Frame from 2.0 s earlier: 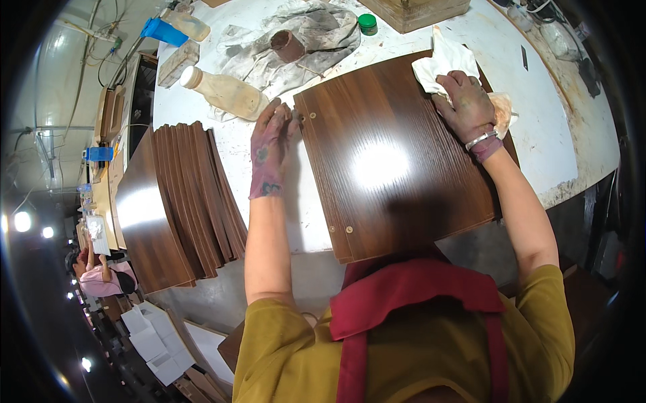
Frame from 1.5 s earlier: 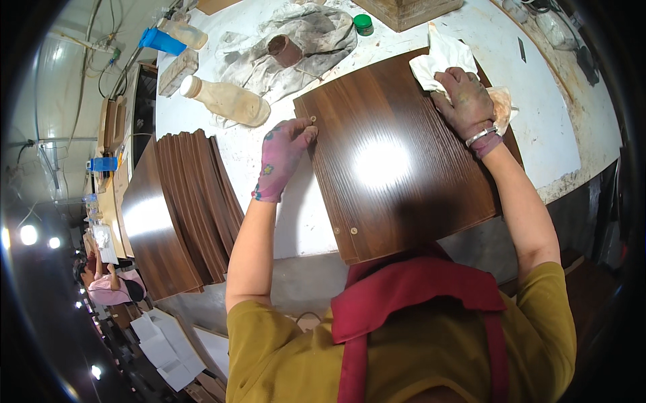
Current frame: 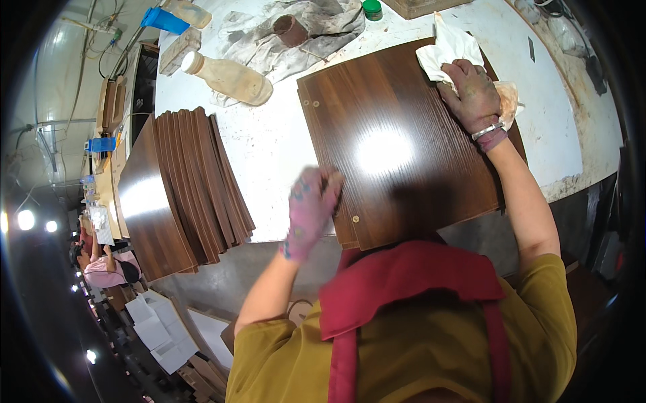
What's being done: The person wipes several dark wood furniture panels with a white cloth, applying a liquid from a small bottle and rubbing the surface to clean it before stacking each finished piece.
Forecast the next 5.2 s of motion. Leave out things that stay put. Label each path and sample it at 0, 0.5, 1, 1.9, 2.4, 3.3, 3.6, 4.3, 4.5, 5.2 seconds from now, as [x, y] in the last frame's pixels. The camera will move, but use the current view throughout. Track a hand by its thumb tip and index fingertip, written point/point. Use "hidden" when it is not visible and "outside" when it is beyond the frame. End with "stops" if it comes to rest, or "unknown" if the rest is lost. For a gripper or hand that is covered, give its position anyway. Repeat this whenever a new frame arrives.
white wiping cloth: [451, 52] [452, 51] [450, 51] [445, 48] [371, 139] [515, 139] [497, 106] [212, 212] [224, 205] [578, 189]
dark wood panel: [404, 141] [404, 141] [404, 141] [404, 141] [404, 141] [396, 158] [378, 178] [378, 178] [378, 178] hidden
dark wood panel: [149, 204] [149, 204] [149, 204] [149, 204] [149, 204] [149, 204] [151, 206] [167, 197] [166, 194] [356, 129]
left hand: [339, 174]/[329, 171] [315, 105]/[306, 109] [306, 85]/[295, 90] [273, 62]/[265, 58] [421, 234]/[438, 212] [317, 170]/[300, 145] [143, 257]/[136, 240] [152, 278]/[153, 266] [166, 286]/[161, 276] [278, 251]/[284, 233]
right hand: [445, 84]/[446, 67] [445, 85]/[446, 68] [443, 85]/[445, 68] [444, 81]/[446, 65] [397, 165]/[392, 146] [513, 128]/[520, 110] [509, 98]/[497, 80] [183, 216]/[193, 212] [203, 217]/[199, 209] [577, 169]/[576, 138]

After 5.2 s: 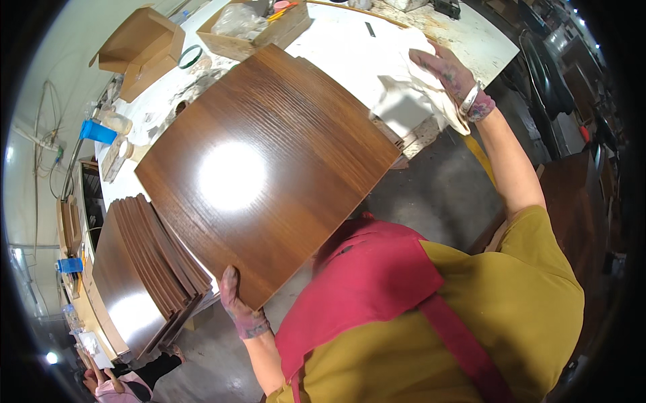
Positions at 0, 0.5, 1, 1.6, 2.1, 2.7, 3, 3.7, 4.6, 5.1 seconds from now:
white wiping cloth: [429, 79] [339, 79] [276, 77] [277, 95] [318, 67] [312, 67] [313, 66] [284, 136] [379, 4] [413, 89]
dark wood panel: [264, 169] [297, 161] [288, 162] [286, 161] [290, 161] [292, 162] [294, 159] [292, 157] [265, 36] [317, 130]
left hand: [227, 275]/[228, 261] [244, 227]/[249, 222] [249, 229]/[256, 235] [249, 229]/[256, 235] [247, 230]/[255, 235] [237, 231]/[251, 225] [240, 232]/[252, 229] [234, 229]/[252, 224] [130, 87]/[132, 33] [382, 179]/[388, 148]
right hand: [405, 64]/[403, 51] [335, 96]/[332, 78] [273, 118]/[272, 107] [277, 130]/[272, 118] [320, 98]/[321, 91] [304, 98]/[305, 89] [320, 84]/[319, 79] [296, 175]/[289, 168] outside [399, 80]/[387, 73]

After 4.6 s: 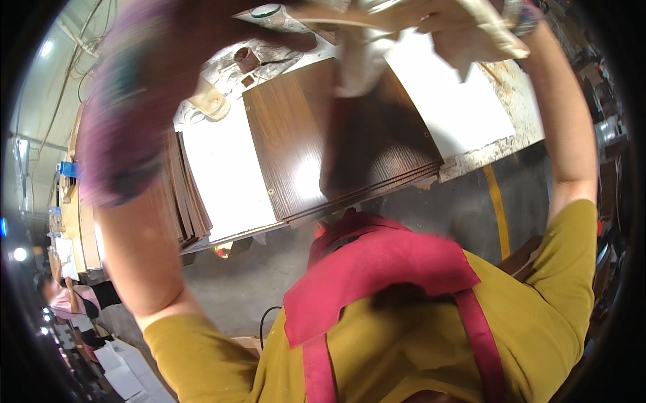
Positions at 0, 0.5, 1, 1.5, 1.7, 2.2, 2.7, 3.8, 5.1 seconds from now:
white wiping cloth: [464, 32] [457, 115] [394, 98] [320, 149] [334, 131] [311, 171] [456, 191] [371, 137] [299, 164]
dark wood panel: [348, 20] [356, 124] [341, 132] [340, 127] [335, 130] [338, 130] [348, 139] [315, 142] [324, 132]
left hand: [217, 14]/outside [406, 189]/[421, 163] [287, 125]/[280, 106] [288, 129]/[285, 109] [294, 130]/[290, 110] [294, 127]/[293, 108] [288, 84]/[283, 68] [272, 98]/[261, 84] [270, 105]/[260, 90]
right hand: outside [446, 103]/[437, 93] [393, 100]/[387, 81] [331, 185]/[316, 174] [328, 179]/[315, 168] [301, 210]/[295, 201] [458, 167]/[463, 163] [393, 178]/[372, 136] [295, 206]/[292, 201]

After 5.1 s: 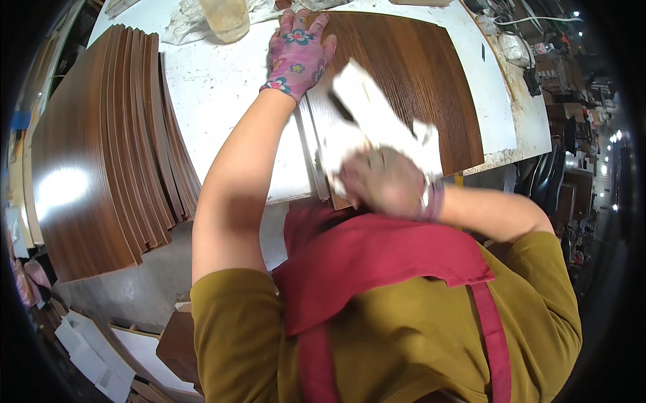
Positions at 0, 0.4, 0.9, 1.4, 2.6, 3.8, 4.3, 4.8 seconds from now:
white wiping cloth: [371, 126] [377, 124] [409, 92] [365, 143] [420, 141] [365, 110] [400, 107] [356, 153]
dark wood panel: [394, 96] [398, 100] [390, 109] [399, 101] [398, 100] [410, 105] [394, 112] [397, 103]
left hand: [332, 38]/[324, 15] [333, 39]/[327, 15] [263, 30]/[237, 8] [339, 56]/[341, 32] [310, 42]/[306, 20] [335, 61]/[342, 43] stops
right hand: [352, 176]/[350, 169] [355, 173]/[355, 168] [392, 121]/[392, 84] [360, 180]/[356, 172] [431, 159]/[418, 131] [354, 151]/[342, 130] [409, 138]/[392, 119] [369, 209]/[355, 202]

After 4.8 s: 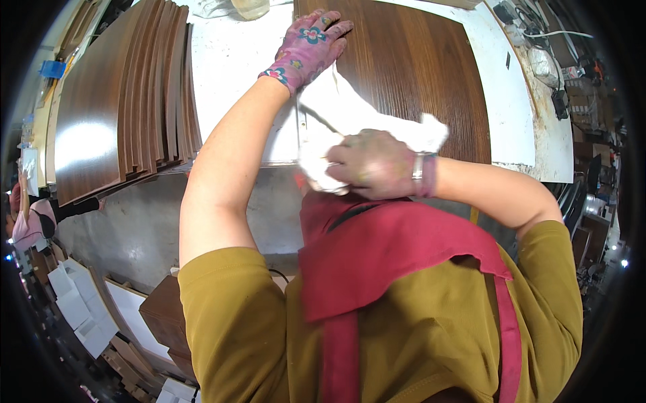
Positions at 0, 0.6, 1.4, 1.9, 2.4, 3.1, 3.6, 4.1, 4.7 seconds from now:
white wiping cloth: [345, 126] [379, 126] [438, 97] [439, 97] [432, 98] [514, 139] [429, 28] [357, 9] [505, 92]
dark wood panel: [394, 83] [396, 85] [391, 89] [398, 89] [413, 88] [405, 78] [376, 79] [386, 78] [402, 68]
left hand: [341, 42]/[348, 23] [344, 42]/[350, 22] [345, 163]/[340, 110] [324, 169]/[337, 125] [326, 74]/[331, 50] [385, 152]/[402, 128] [393, 169]/[410, 158] [401, 174]/[423, 165] [399, 163]/[414, 158]
right hand: [353, 186]/[338, 175] [380, 178]/[371, 167] [430, 113]/[434, 87] [430, 113]/[432, 85] [404, 123]/[393, 108] [522, 122]/[522, 112] [397, 29]/[405, 25] [319, 26]/[325, 19] [497, 67]/[502, 65]

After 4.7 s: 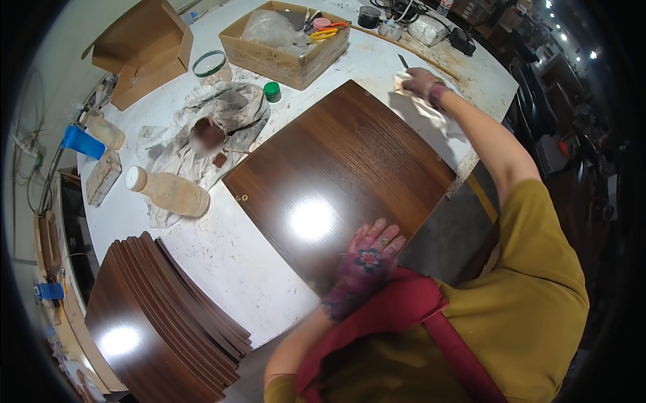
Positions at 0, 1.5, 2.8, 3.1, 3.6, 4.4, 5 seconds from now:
white wiping cloth: [419, 99] [249, 158] [420, 136] [387, 147] [247, 314] [370, 279] [447, 146]
dark wood panel: [338, 181] [324, 185] [335, 199] [335, 199] [335, 199] [335, 199] hidden
dark wood panel: [131, 332] [131, 332] [131, 332] [131, 332] [135, 318] [217, 310] [324, 193]
left hand: [389, 252]/[396, 239] [379, 236]/[372, 205] [228, 251]/[231, 237] outside/[171, 398] [152, 402]/[148, 401] outside [288, 280]/[290, 277]
right hand: [398, 86]/[399, 78] [236, 183]/[236, 171] [402, 115]/[402, 101] [377, 129]/[360, 115] [208, 317]/[201, 283] [346, 298]/[318, 271] [435, 151]/[424, 104]

